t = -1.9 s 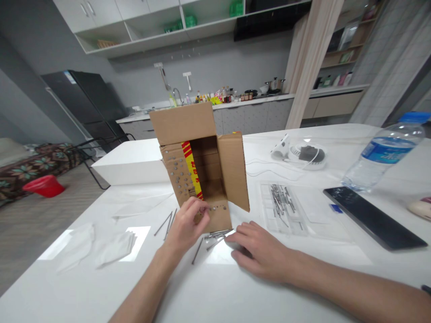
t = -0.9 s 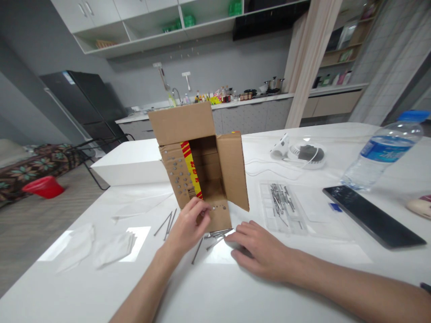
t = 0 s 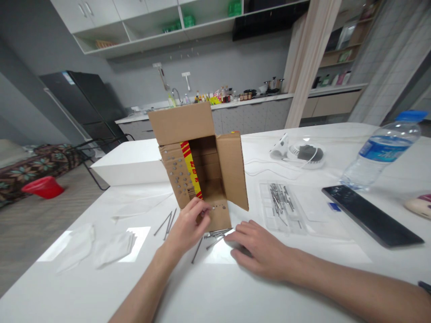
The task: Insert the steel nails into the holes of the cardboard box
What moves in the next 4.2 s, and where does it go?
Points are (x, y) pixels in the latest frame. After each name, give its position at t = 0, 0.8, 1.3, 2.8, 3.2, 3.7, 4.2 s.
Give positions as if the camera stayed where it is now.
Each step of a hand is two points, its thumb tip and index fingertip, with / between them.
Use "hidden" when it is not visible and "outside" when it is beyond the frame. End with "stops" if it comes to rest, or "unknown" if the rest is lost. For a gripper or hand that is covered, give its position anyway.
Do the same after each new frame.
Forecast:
steel nail: (209, 208) (209, 208) (209, 208) (215, 215) (218, 221) (219, 229) hidden
left hand: (205, 212)/(210, 213) (205, 213)/(211, 214) (205, 212)/(210, 213) (208, 215)/(212, 218) (212, 219)/(214, 224) (214, 227)/(214, 231) (215, 228)/(213, 232)

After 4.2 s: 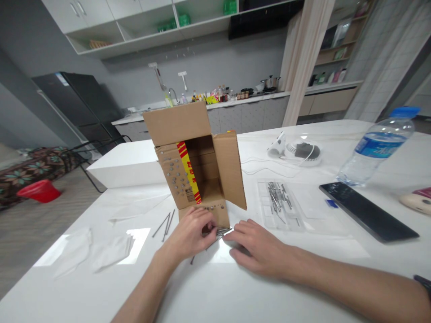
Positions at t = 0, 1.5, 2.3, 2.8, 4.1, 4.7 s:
left hand: (214, 228)/(212, 232) (215, 224)/(213, 229) (214, 222)/(213, 229) (217, 224)/(216, 232) (218, 236)/(216, 240) (217, 238)/(217, 245)

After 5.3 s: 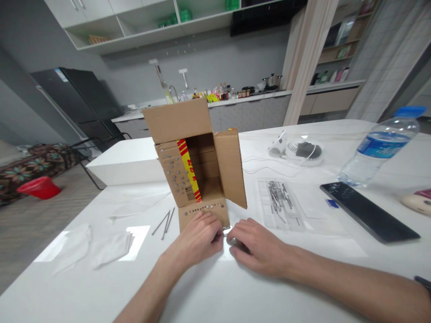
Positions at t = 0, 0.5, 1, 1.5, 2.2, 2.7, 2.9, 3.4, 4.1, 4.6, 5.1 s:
steel nail: hidden hidden hidden hidden hidden hidden (218, 233) (215, 221) (211, 206) (211, 209) (211, 212)
left hand: (215, 235)/(216, 241) (211, 228)/(211, 233) (217, 229)/(214, 236) (205, 208)/(206, 209) (199, 209)/(201, 212) (214, 227)/(215, 234) (214, 232)/(215, 237) (217, 221)/(216, 222) (208, 208)/(211, 207) (209, 207)/(209, 211) (209, 212)/(208, 217)
right hand: (235, 248)/(234, 249) (235, 247)/(232, 249) (234, 247)/(233, 249) (234, 249)/(229, 248) stops

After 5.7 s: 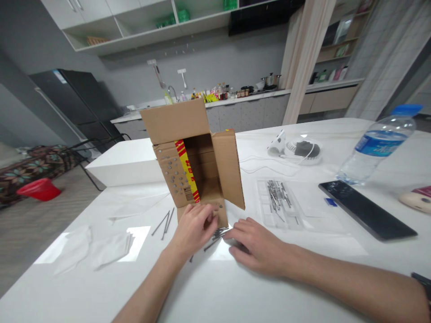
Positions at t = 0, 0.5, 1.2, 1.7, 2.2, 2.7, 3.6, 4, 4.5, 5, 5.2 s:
steel nail: (216, 211) (194, 191) hidden hidden hidden hidden hidden hidden hidden hidden hidden
steel nail: hidden hidden hidden hidden (221, 233) (213, 215) (184, 198) (187, 201) (190, 204) hidden hidden
left hand: (212, 217)/(216, 216) (193, 204)/(198, 205) (222, 240)/(218, 245) (217, 237)/(214, 242) (211, 238)/(213, 243) (206, 214)/(207, 217) (185, 199)/(181, 203) (187, 201)/(182, 205) (193, 211)/(189, 211) (200, 211)/(198, 215) (220, 233)/(214, 238)

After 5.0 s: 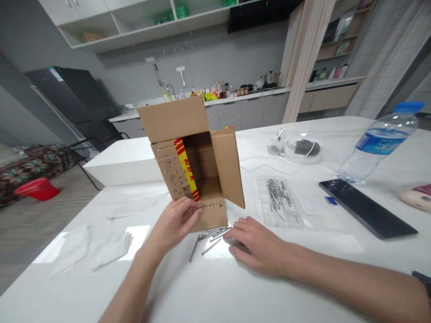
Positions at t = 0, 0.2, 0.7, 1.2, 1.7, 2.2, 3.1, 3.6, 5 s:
steel nail: hidden hidden hidden hidden (220, 232) (209, 213) (203, 207) (201, 210) (198, 212)
left hand: (199, 210)/(198, 215) (220, 233)/(214, 238) (216, 239)/(215, 245) (213, 239)/(214, 246) (209, 233)/(211, 238) (200, 217)/(202, 220) (199, 211)/(205, 210) (198, 212)/(203, 214) (198, 216)/(200, 219)

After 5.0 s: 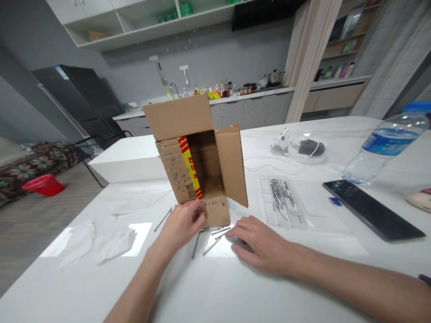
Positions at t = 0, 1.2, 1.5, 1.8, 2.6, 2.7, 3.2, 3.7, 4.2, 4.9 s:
steel nail: hidden hidden hidden hidden hidden hidden hidden (220, 222) (211, 213) (202, 204)
left hand: (201, 214)/(203, 217) (202, 214)/(203, 218) (202, 214)/(203, 219) (202, 214)/(203, 218) (203, 214)/(205, 218) (205, 215)/(206, 219) (218, 226)/(214, 231) (217, 221)/(220, 222) (210, 214)/(217, 214) (203, 207)/(205, 209)

